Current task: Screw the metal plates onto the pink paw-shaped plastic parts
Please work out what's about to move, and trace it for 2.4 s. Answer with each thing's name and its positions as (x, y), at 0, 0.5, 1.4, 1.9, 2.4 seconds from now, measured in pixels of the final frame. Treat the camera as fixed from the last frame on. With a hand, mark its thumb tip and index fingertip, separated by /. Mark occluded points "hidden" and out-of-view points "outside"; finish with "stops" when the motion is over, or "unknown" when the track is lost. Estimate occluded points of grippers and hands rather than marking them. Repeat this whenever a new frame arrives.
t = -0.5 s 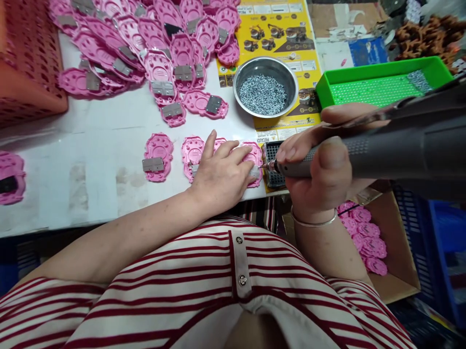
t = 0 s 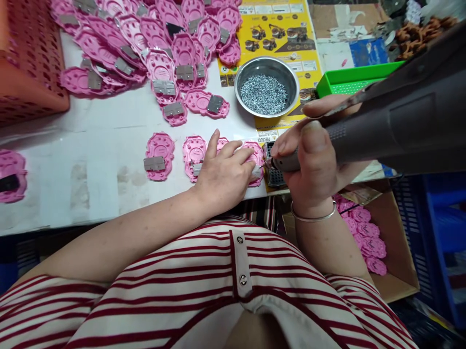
gray electric screwdriver: (379, 131) (405, 133) (459, 96) (458, 93) (465, 99)
right hand: (302, 134)/(279, 113) (352, 132)/(348, 80) (384, 93)/(385, 75) (380, 94)/(386, 76) (395, 88)/(405, 67)

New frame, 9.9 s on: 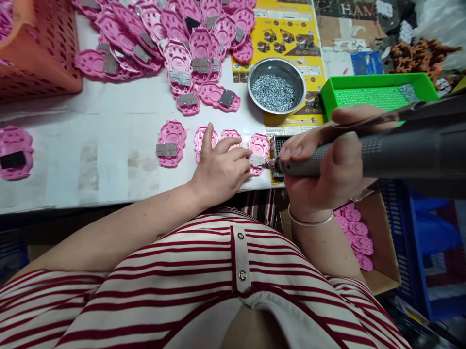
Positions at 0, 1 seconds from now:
gray electric screwdriver: (382, 152) (362, 112)
right hand: (334, 142)/(340, 113) (273, 123)/(268, 110)

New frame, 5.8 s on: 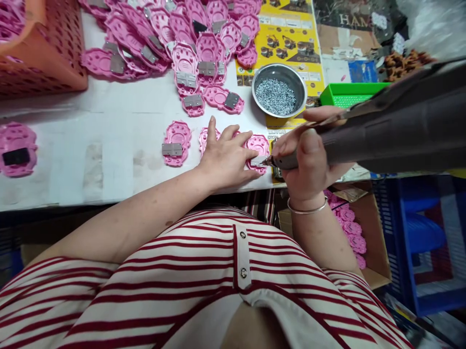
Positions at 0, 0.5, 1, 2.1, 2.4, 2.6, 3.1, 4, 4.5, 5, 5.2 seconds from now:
gray electric screwdriver: hidden (381, 133) hidden (399, 193) (420, 183) (435, 190) outside outside outside outside outside
black perforated screw tray: (278, 165) (278, 165) (278, 165) (278, 165) (278, 165) (278, 165) (314, 164) (319, 167) (321, 167) (309, 166) (307, 166)
left hand: (262, 170)/(258, 159) (261, 171)/(260, 158) (261, 170)/(258, 160) (243, 162)/(243, 159) (250, 166)/(250, 162) (252, 171)/(255, 155) (295, 186)/(308, 139) (299, 180)/(311, 135) (297, 181)/(315, 135) (290, 180)/(305, 143) (292, 181)/(302, 153)

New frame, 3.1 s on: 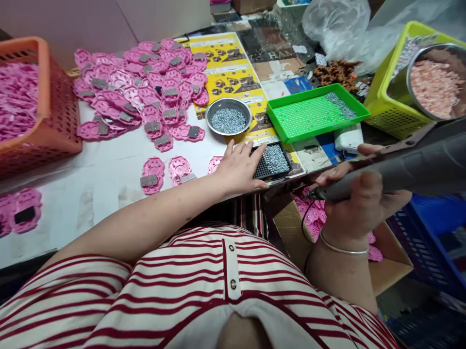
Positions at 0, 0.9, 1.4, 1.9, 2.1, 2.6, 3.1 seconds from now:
gray electric screwdriver: (400, 172) (450, 170) (444, 178) (429, 178) (422, 176) (406, 173) (396, 167)
left hand: (266, 185)/(263, 143) (267, 179)/(263, 139) (266, 180)/(265, 139) (261, 181)/(263, 147) (263, 181)/(265, 156) (259, 194)/(262, 166) (265, 190)/(264, 159)
right hand: (361, 170)/(367, 149) (370, 169)/(373, 153) (380, 175)/(387, 156) (380, 176)/(388, 156) (375, 173)/(388, 153) (367, 173)/(391, 162) (360, 167)/(376, 154)

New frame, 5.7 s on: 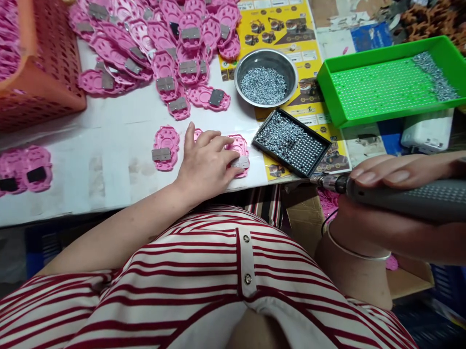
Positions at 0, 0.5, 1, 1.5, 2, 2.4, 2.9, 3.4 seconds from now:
gray electric screwdriver: hidden hidden (431, 178) (465, 180) outside outside outside outside
left hand: (243, 163)/(242, 160) (248, 173)/(247, 169) (248, 172)/(243, 170) (275, 160)/(287, 141) (306, 191)/(322, 158) (300, 184)/(323, 166) (286, 178)/(302, 181) (282, 160)/(276, 161)

